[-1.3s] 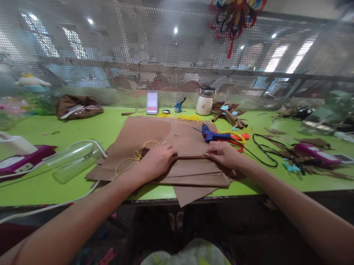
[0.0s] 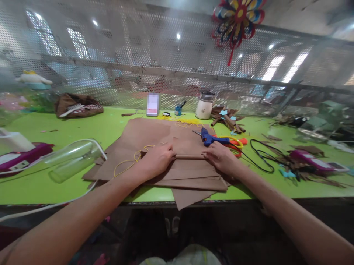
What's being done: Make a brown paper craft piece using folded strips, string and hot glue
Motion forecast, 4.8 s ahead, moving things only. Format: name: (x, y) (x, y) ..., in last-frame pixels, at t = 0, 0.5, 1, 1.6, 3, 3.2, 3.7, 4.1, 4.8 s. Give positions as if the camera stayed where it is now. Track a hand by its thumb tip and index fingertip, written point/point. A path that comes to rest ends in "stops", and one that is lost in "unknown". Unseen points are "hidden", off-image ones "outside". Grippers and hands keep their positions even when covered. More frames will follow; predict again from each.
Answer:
left hand: (176, 157)/(174, 159) (175, 159)/(172, 161) (172, 160)/(170, 168) (171, 162)/(172, 163) (170, 156)/(168, 161) (170, 154)/(169, 159) (172, 152)/(171, 155) (174, 153)/(172, 154) (172, 151)/(173, 146)
right hand: (206, 156)/(203, 157) (206, 158)/(205, 162) (205, 162)/(206, 166) (204, 159)/(207, 162) (207, 158)/(205, 160) (206, 159)/(205, 161) (203, 158)/(204, 158) (200, 158)/(203, 161) (192, 154)/(192, 154)

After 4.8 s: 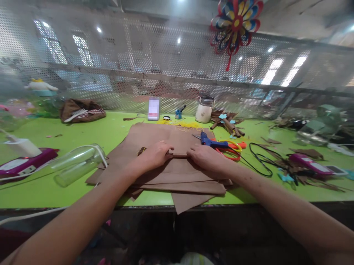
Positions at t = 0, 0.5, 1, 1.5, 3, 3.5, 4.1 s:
brown paper strip bundle with yellow string: (175, 155) (174, 145) (179, 145) (178, 127) (166, 126) (165, 128) (169, 133)
left hand: (172, 155)/(173, 150) (169, 145)/(172, 147) (171, 145)/(177, 146) (186, 141)/(189, 144) (170, 128)/(173, 129) (168, 125)/(171, 127) (168, 126)/(173, 130)
right hand: (192, 158)/(192, 158) (191, 156)/(190, 154) (195, 153)/(194, 149) (201, 145)/(196, 140) (176, 149)/(175, 158) (176, 150)/(178, 164) (172, 155)/(173, 166)

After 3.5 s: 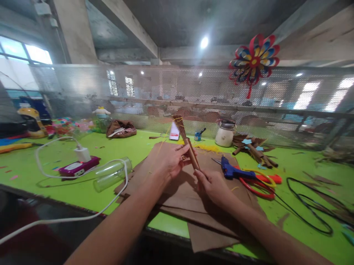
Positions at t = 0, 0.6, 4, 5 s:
brown paper strip bundle with yellow string: (189, 147) (192, 153) (189, 158) (197, 149)
right hand: (198, 171)/(199, 187) (194, 175)/(194, 187) (193, 156)/(191, 159) (200, 179)/(201, 190)

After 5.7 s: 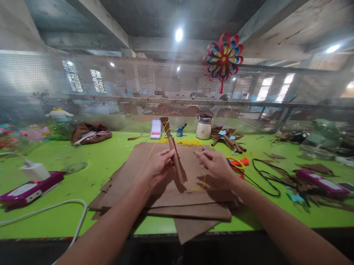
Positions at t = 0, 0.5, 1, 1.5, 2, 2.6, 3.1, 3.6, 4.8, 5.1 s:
brown paper strip bundle with yellow string: (175, 152) (167, 144) (170, 161) (176, 160) (179, 161) (180, 162) (180, 160) (180, 158) (177, 155) (178, 156)
blue hot glue gun: (230, 163) (209, 159) (211, 155) (206, 150) (207, 149) (208, 149) (207, 150) (207, 150) (204, 155) (205, 155)
left hand: (176, 153)/(177, 153) (168, 137)/(169, 136) (172, 156)/(174, 155) (179, 159)/(180, 160) (181, 160)/(184, 161) (182, 160)/(185, 161) (182, 159)/(185, 160) (182, 159)/(184, 158) (180, 158)/(181, 156) (180, 158)/(181, 157)
right hand: (198, 155)/(200, 164) (217, 159)/(211, 154) (215, 160)/(211, 154) (210, 157)/(207, 166) (210, 155)/(211, 168) (210, 156)/(211, 167) (208, 158)/(212, 169) (208, 158)/(211, 168) (205, 165)/(206, 170) (206, 164)/(210, 171)

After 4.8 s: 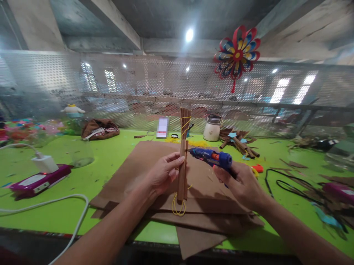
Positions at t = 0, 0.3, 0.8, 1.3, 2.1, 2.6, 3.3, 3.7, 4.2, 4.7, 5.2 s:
brown paper strip bundle with yellow string: (183, 156) (184, 156) (185, 158) (183, 157) (185, 161) (184, 161) stops
blue hot glue gun: (213, 158) (215, 157) (218, 153) (214, 160) (220, 154) (219, 157) (219, 154) (220, 153) (218, 156) (221, 153) (220, 156)
right hand: (215, 170)/(215, 175) (216, 168)/(220, 176) (219, 164)/(225, 176) (215, 171)/(218, 177) (220, 165)/(227, 176) (219, 169)/(226, 180) (220, 165)/(215, 170) (220, 162)/(213, 160) (220, 166)/(222, 176) (222, 162)/(222, 169) (220, 166)/(220, 173)

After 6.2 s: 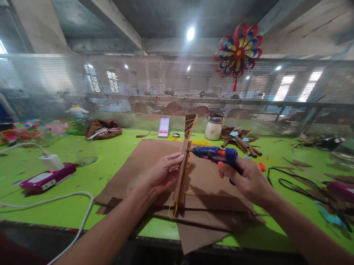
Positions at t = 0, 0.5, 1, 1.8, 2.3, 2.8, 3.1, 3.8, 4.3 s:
right hand: (220, 166)/(223, 174) (220, 164)/(217, 170) (221, 162)/(221, 172) (221, 165)/(220, 171) (221, 163)/(222, 170) (222, 163)/(222, 169) (220, 164)/(219, 168) (219, 167)/(219, 173) (220, 165)/(221, 173)

